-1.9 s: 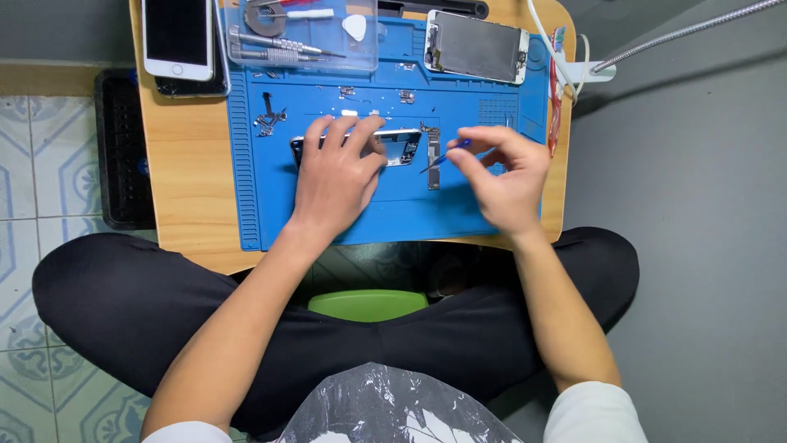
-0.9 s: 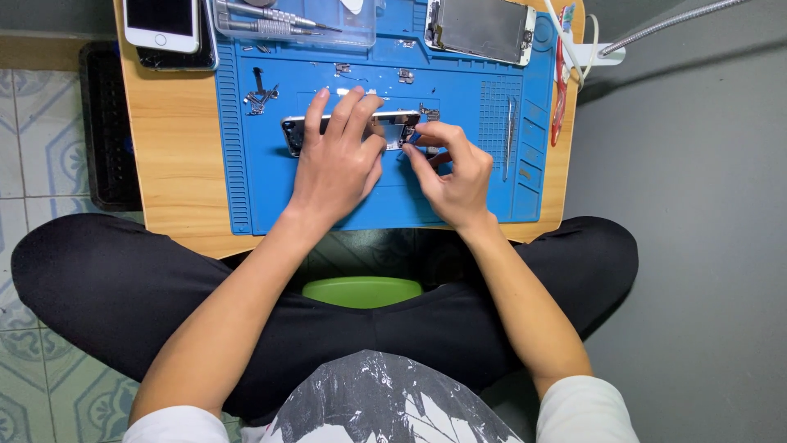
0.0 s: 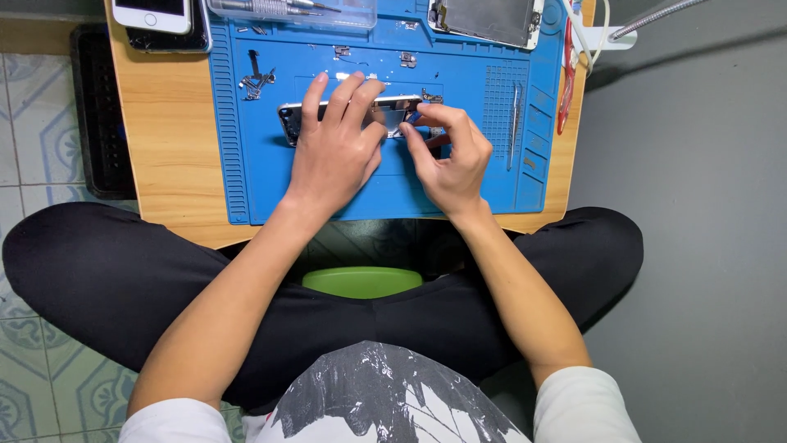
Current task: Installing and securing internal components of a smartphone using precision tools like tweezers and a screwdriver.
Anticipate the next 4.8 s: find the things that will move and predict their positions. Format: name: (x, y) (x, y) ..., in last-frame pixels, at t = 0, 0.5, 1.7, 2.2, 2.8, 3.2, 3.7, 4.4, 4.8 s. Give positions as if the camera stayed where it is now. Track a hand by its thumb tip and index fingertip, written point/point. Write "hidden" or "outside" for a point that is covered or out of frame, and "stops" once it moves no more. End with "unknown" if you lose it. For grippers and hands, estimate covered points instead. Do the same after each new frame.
left hand: (375, 130)/(371, 136) (375, 133)/(372, 134) (391, 142)/(376, 137) (388, 141)/(377, 136) (389, 141)/(378, 137) (390, 140)/(378, 137) (391, 144)/(378, 137) stops

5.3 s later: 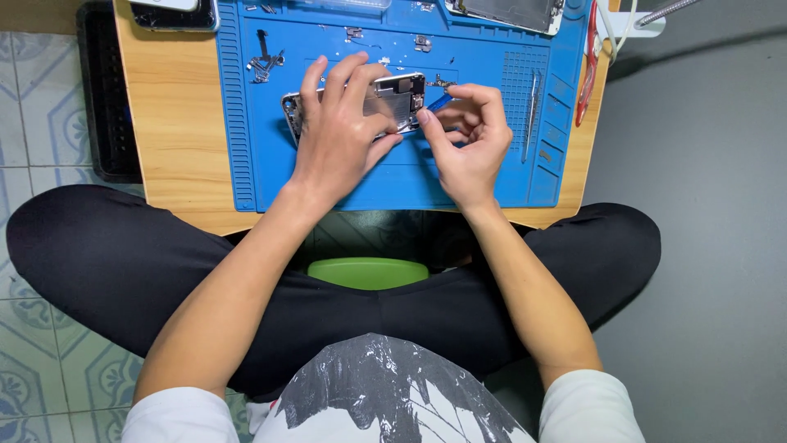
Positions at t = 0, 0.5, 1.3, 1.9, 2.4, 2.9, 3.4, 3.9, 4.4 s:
open smartphone housing: (355, 110) (355, 110) (354, 109) (355, 110) (353, 110) (352, 109) (355, 112) (365, 122) (364, 121)
small blue screwdriver: (429, 108) (429, 109) (430, 109) (429, 109) (429, 109) (430, 109) (452, 100) (466, 98) (456, 107)
left hand: (402, 135)/(389, 129) (401, 135)/(389, 129) (403, 135)/(392, 132) (403, 139)/(390, 133) (402, 139)/(388, 134) (403, 137)/(387, 135) (400, 146)/(388, 116) (400, 154)/(403, 117) (418, 138)/(421, 128)
right hand: (422, 111)/(451, 96) (422, 111)/(450, 95) (423, 111)/(452, 96) (423, 111)/(451, 96) (422, 110)/(451, 97) (423, 111)/(451, 96) (450, 96)/(481, 84) (469, 93)/(502, 75) (457, 103)/(494, 82)

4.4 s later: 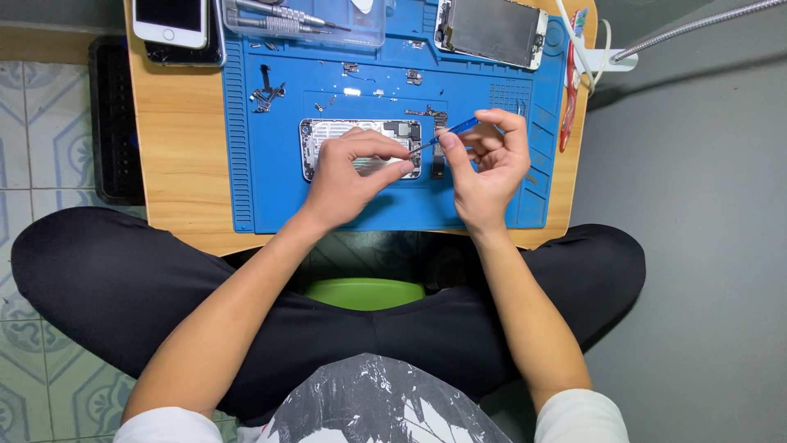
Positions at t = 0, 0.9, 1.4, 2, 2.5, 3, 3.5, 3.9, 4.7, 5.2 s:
small blue screwdriver: (445, 135) (446, 137) (443, 137) (443, 137) (451, 134) (452, 132) (455, 133) (433, 144) (419, 148) (418, 146)
left hand: (410, 164)/(413, 155) (405, 159)/(412, 158) (404, 160)/(409, 158) (406, 162)/(407, 155) (384, 185)/(392, 132) (371, 183)/(383, 143) (372, 166)/(380, 154) (388, 139)/(376, 162) (394, 145)/(383, 161) (395, 149)/(383, 158)
right hand: (446, 133)/(480, 113) (446, 135)/(482, 116) (443, 136)/(479, 117) (441, 136)/(477, 117) (454, 130)/(488, 113) (455, 127)/(489, 110) (458, 129)/(492, 112) (428, 140)/(454, 129) (418, 148)/(434, 138) (416, 147)/(430, 136)

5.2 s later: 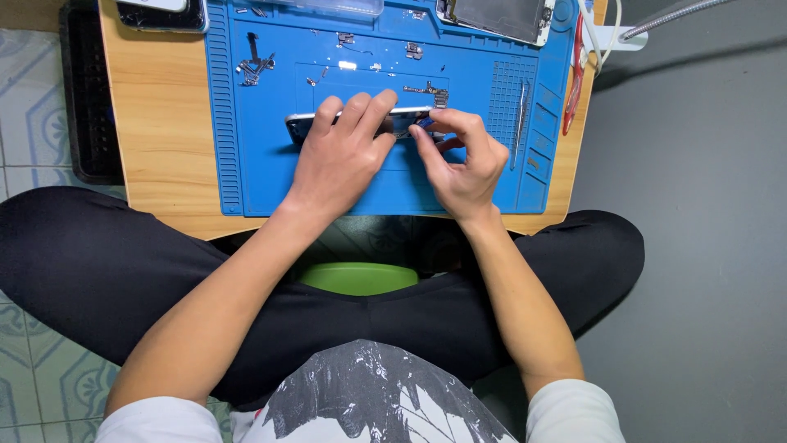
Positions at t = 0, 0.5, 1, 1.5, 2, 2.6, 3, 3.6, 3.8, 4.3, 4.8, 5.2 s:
right hand: (416, 126)/(432, 114) (414, 126)/(429, 115) (414, 126)/(428, 114) (413, 123)/(423, 118) (410, 115)/(410, 116) (404, 117)/(403, 118) (409, 118)/(408, 116) (404, 115)/(408, 112) (407, 115)/(408, 111) (406, 105)/(420, 112) (402, 100)/(411, 100) (396, 106)/(406, 114)

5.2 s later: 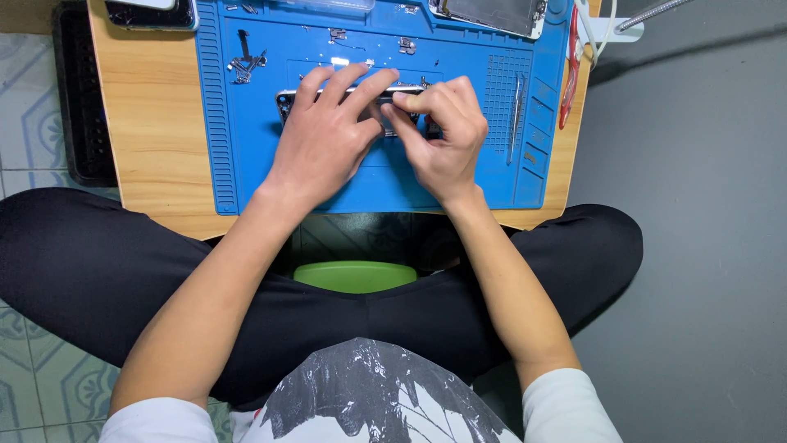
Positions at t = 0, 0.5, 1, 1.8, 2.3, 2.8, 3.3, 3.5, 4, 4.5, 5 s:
small blue screwdriver: hidden hidden hidden hidden (442, 134) (430, 129) (414, 131) (418, 121) (416, 121) (415, 120) hidden
right hand: (389, 101)/(399, 109) (428, 93)/(430, 88) (420, 142)/(402, 127) (430, 136)/(418, 118) (430, 126)/(432, 125) (427, 124)/(438, 109) (413, 130)/(422, 117) (417, 121)/(430, 110) (412, 122)/(424, 111) (411, 122)/(423, 111) (405, 108)/(414, 112)

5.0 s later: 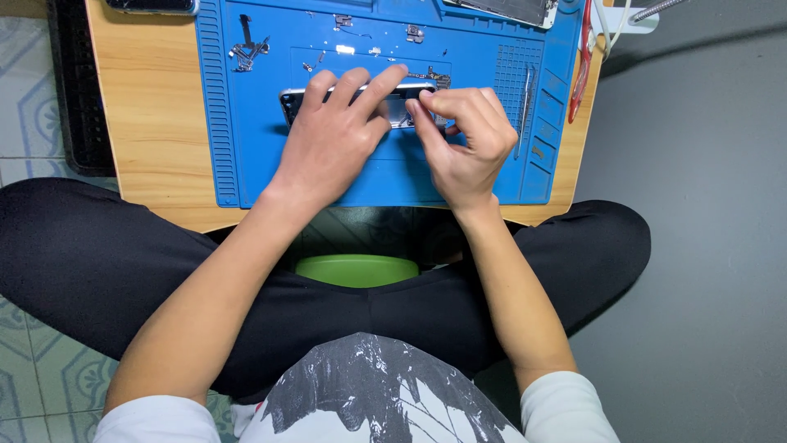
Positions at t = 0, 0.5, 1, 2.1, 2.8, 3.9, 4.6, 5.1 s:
right hand: (412, 99)/(421, 103) (401, 103)/(411, 100) (406, 100)/(411, 92) (410, 100)/(408, 92) (411, 94)/(412, 87) (403, 88)/(410, 75) (417, 80)/(407, 73) (407, 78)/(406, 75)

